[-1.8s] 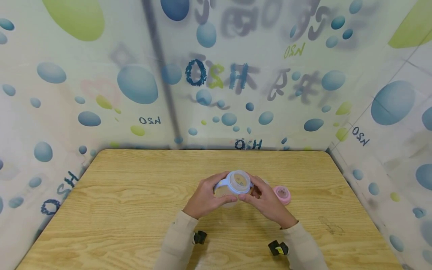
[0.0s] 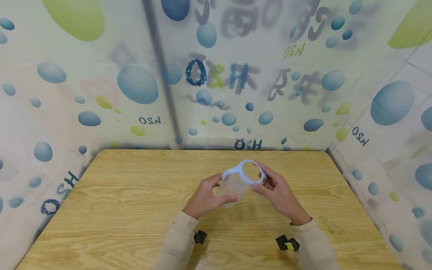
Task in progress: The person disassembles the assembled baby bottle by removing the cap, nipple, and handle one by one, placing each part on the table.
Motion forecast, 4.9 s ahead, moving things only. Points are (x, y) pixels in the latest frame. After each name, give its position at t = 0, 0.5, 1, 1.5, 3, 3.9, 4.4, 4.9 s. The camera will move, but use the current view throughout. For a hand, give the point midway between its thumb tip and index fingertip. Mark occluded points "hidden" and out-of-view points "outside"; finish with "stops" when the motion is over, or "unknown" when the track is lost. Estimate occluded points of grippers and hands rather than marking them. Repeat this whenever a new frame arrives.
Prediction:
light blue bottle handle ring: (250, 173) (263, 165) (272, 162) (278, 167) (288, 176) (289, 180) stops
right hand: (249, 173) (262, 167) (271, 165) (276, 170) (284, 176) (287, 182) (285, 184) (284, 185)

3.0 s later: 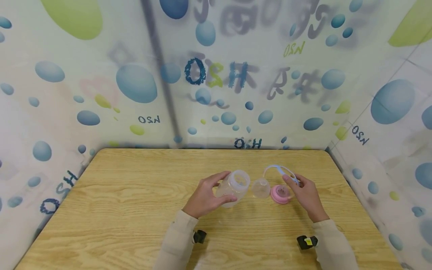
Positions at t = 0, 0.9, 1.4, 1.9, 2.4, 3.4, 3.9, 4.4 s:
right hand: (284, 175) (286, 181) (285, 183) (284, 184) (288, 172) (237, 182) stops

